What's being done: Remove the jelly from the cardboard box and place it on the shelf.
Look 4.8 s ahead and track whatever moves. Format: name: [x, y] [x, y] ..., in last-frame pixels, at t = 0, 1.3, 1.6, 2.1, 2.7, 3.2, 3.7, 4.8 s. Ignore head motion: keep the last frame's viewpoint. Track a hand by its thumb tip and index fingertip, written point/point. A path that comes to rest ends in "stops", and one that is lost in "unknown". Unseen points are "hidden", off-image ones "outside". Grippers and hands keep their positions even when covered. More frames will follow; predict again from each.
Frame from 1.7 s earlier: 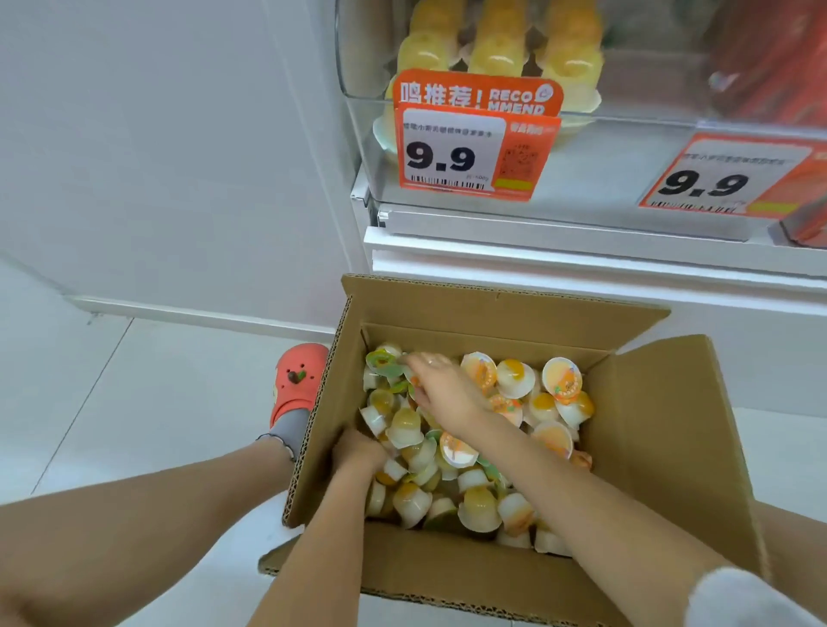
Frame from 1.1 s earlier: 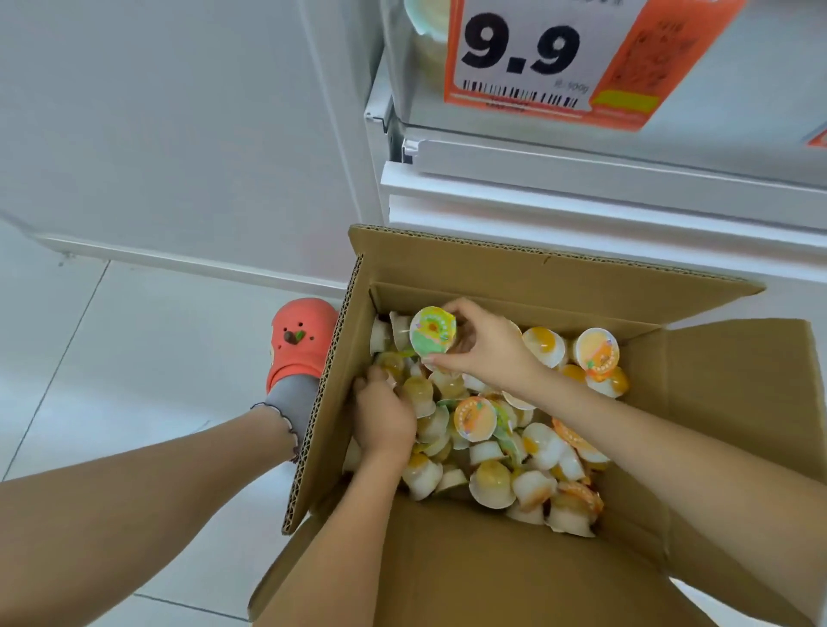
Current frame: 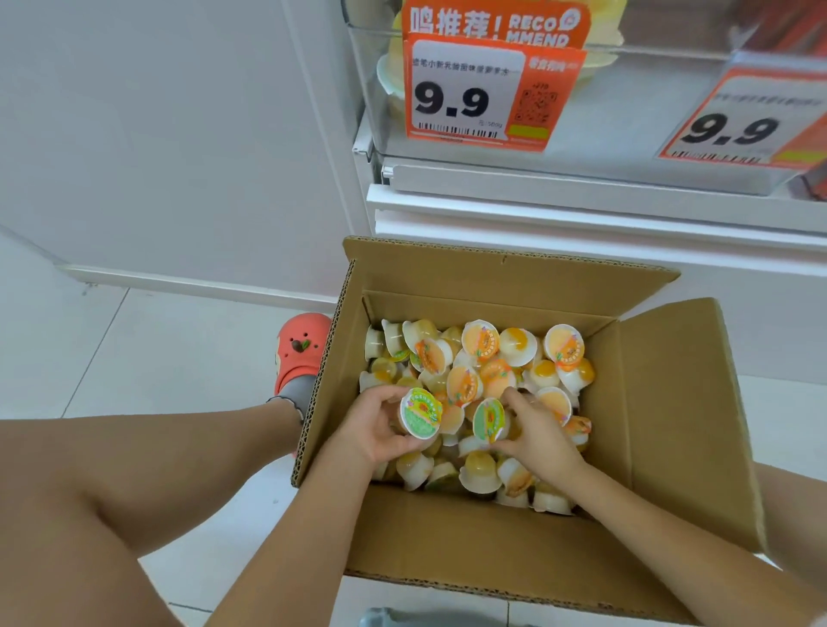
green-lidded jelly cup: [491, 420] [815, 74] outside [603, 54] [595, 57] stops
green-lidded jelly cup: [419, 412] [554, 182] [613, 15] [563, 158] [551, 146] [542, 136] stops
orange and white jelly cup: hidden hidden hidden hidden hidden [570, 342] [559, 343] [659, 200]
orange and white jelly cup: hidden hidden hidden hidden hidden hidden [443, 356] [583, 211]
left hand: [419, 391]/[429, 391] [760, 88]/[792, 103] outside/[529, 54] [513, 61]/[478, 72] [528, 129]/[499, 141] [450, 364]/[454, 356] [479, 407]/[480, 356] [683, 267]/[678, 230]
right hand: [482, 445]/[494, 410] [683, 201]/[694, 24] outside [597, 123]/[539, 54] [639, 84]/outside [584, 365]/[570, 333] [537, 339]/[572, 342] [657, 252]/[662, 150]

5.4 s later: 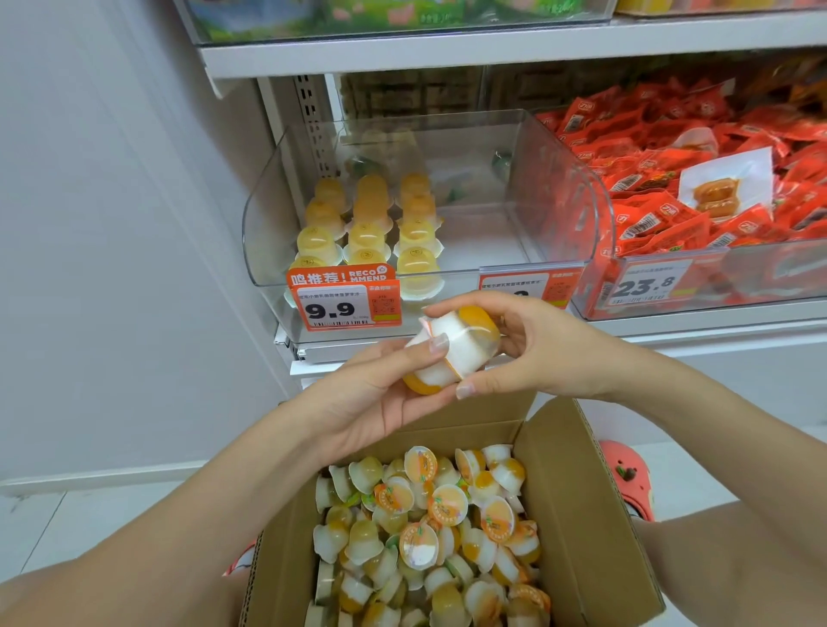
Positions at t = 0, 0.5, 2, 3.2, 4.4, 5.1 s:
orange and white jelly cup: [468, 336] [457, 314] [459, 188] stops
orange and white jelly cup: [429, 367] [417, 346] [457, 205] [456, 212] stops
orange and white jelly cup: hidden hidden hidden [496, 456] [480, 368] [508, 231]
orange and white jelly cup: hidden hidden hidden [396, 489] [447, 395] [458, 247]
left hand: [460, 355]/[477, 347] [444, 333]/[463, 316] [382, 299]/[354, 326] [393, 501]/[388, 464] [460, 359]/[482, 361] [436, 303]/[447, 346]
right hand: [455, 395]/[424, 317] [431, 376]/[427, 309] [453, 213]/[462, 180] [514, 477]/[494, 452] [460, 403]/[444, 343] [466, 263]/[474, 208]

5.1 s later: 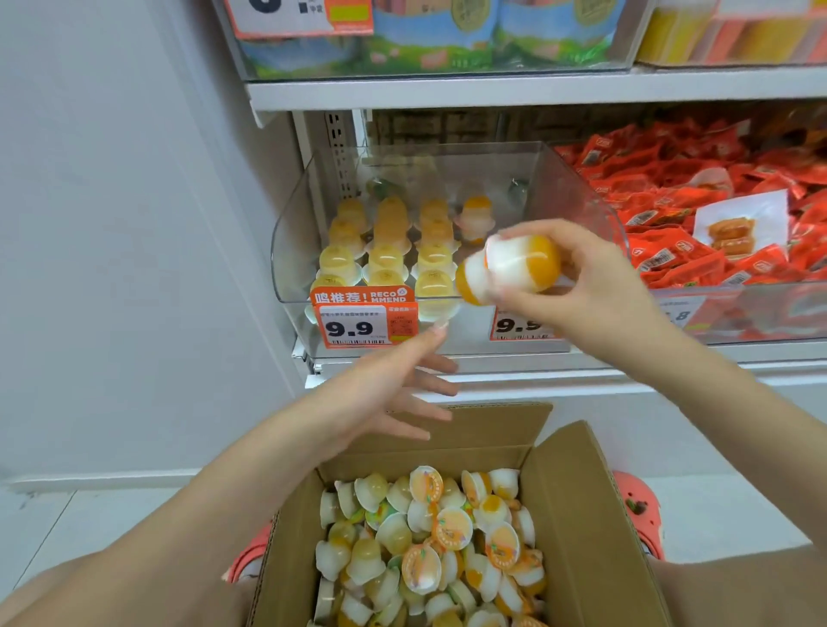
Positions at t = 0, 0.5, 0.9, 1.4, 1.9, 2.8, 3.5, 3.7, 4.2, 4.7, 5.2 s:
orange and white jelly cup: [527, 264] [485, 234] [479, 237] stops
orange and white jelly cup: [479, 278] [477, 256] [477, 258] [476, 259] [476, 259] [476, 259] [476, 259] [476, 259] [476, 259] [476, 259] hidden
orange and white jelly cup: hidden hidden hidden [489, 538] [501, 544] [492, 518] [456, 374] [461, 363] [461, 372] [529, 229] [486, 259]
orange and white jelly cup: hidden hidden hidden [412, 558] [424, 565] [416, 532] [412, 397] [415, 385] [418, 405] [486, 242] [480, 284]
left hand: [454, 328]/[462, 370] [394, 344]/[386, 337] [398, 345]/[388, 333] [395, 384]/[390, 373] [398, 568]/[414, 546] [429, 558]/[423, 514] [456, 435]/[426, 372] [444, 404]/[438, 359] [445, 382]/[465, 367] [427, 326]/[426, 342] [404, 341]/[396, 350]
right hand: [485, 292]/[495, 239] [468, 256]/[491, 216] [469, 261]/[484, 223] [521, 231]/[524, 213] [528, 558]/[490, 513] [483, 548]/[486, 504] [442, 409]/[429, 349] [451, 397]/[425, 336] [434, 426]/[417, 320] [484, 262]/[505, 206] [477, 285]/[487, 249]

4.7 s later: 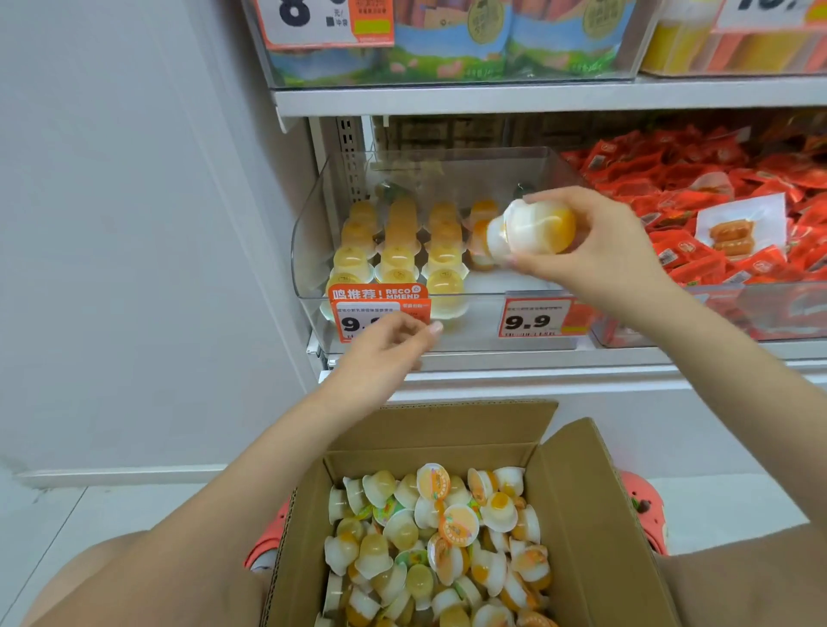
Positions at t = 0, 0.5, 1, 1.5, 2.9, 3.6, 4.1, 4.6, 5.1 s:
orange and white jelly cup: [540, 228] [495, 260] stops
orange and white jelly cup: [500, 239] [489, 283] [487, 283] [490, 287] [490, 287] [490, 287] hidden hidden hidden
orange and white jelly cup: hidden hidden hidden hidden [501, 406] [490, 348] [526, 296] [502, 263] [498, 285]
orange and white jelly cup: hidden hidden hidden hidden [441, 428] [454, 373] [484, 315] [488, 314] [491, 314]
left hand: [441, 321]/[439, 337] [416, 337]/[408, 346] [419, 338]/[408, 347] [418, 433]/[409, 437] [456, 459]/[446, 401] [504, 384]/[473, 321] [495, 376]/[461, 297] [427, 355]/[417, 342] [426, 363]/[420, 340]
right hand: [497, 259]/[516, 207] [485, 285]/[495, 250] [490, 292]/[492, 242] [516, 442]/[509, 419] [510, 391]/[498, 391] [491, 360]/[476, 329] [493, 317]/[503, 271] [508, 293]/[472, 264] [500, 293]/[463, 291]

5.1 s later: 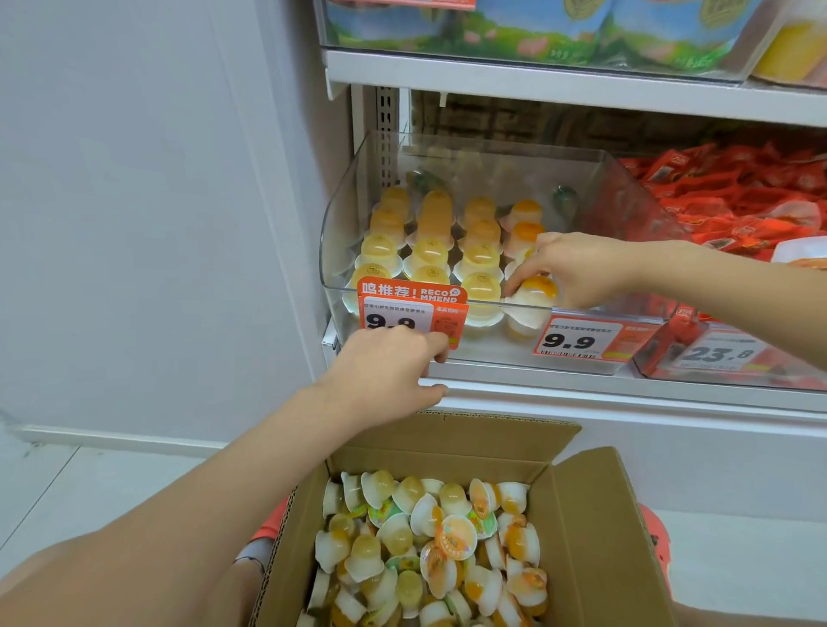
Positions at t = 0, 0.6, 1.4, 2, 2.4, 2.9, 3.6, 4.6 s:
orange and white jelly cup: hidden hidden hidden [518, 580] [521, 510] [567, 388] [530, 396] [589, 191]
orange and white jelly cup: [456, 537] [456, 537] [456, 537] [465, 535] [469, 516] [530, 432] [508, 439] [574, 212]
left hand: [453, 374]/[448, 347] [455, 382]/[449, 352] [427, 552]/[435, 515] [468, 556]/[462, 509] [488, 503]/[480, 482] [551, 453]/[535, 411] [547, 438]/[547, 421] [439, 362]/[435, 338]
right hand: [539, 305]/[497, 298] [534, 305]/[502, 297] [529, 551]/[507, 534] [524, 594]/[500, 542] [501, 517]/[532, 512] [579, 419]/[564, 355] [532, 432]/[519, 362] [572, 224]/[568, 186]

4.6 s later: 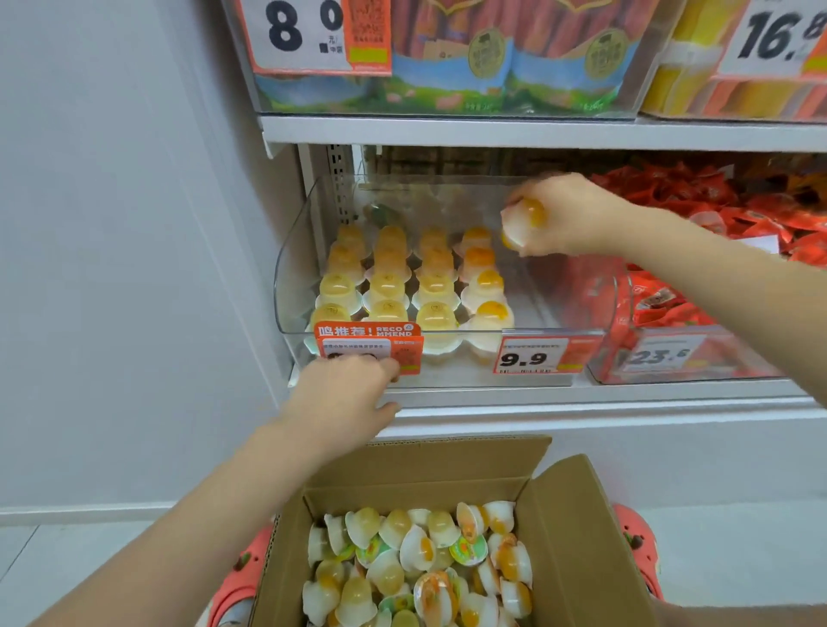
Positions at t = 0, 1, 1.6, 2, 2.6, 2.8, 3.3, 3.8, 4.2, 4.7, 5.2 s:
orange and white jelly cup: [525, 217] [514, 241] [514, 244] [514, 244] [514, 244] [514, 244] [514, 244] [514, 244] [514, 244] hidden hidden
orange and white jelly cup: [514, 237] [509, 258] [512, 265] [512, 265] [512, 265] [512, 265] [512, 265] [512, 265] hidden hidden hidden
orange and white jelly cup: hidden hidden hidden [502, 624] [480, 607] [483, 525] [512, 385] [501, 385] [565, 270] [520, 263] [515, 268]
orange and white jelly cup: hidden hidden [437, 599] [434, 596] [428, 591] [432, 528] [466, 406] [459, 405] [522, 275] [516, 280] [511, 283]
left hand: [402, 393]/[397, 369] [410, 407]/[397, 394] [404, 590]/[415, 575] [447, 617]/[445, 568] [442, 567]/[433, 572] [442, 501]/[437, 521] [482, 360]/[516, 377] [480, 362]/[497, 377] [461, 339]/[455, 376] [457, 367]/[447, 376] [459, 365]/[449, 373]
right hand: [514, 248]/[507, 213] [516, 243]/[509, 226] [530, 583]/[504, 567] outside/[487, 592] [470, 624]/[482, 582] [459, 515]/[482, 525] [512, 399]/[503, 355] [474, 433]/[473, 359] [526, 301]/[537, 247] [519, 290]/[513, 272] [518, 287]/[510, 267]

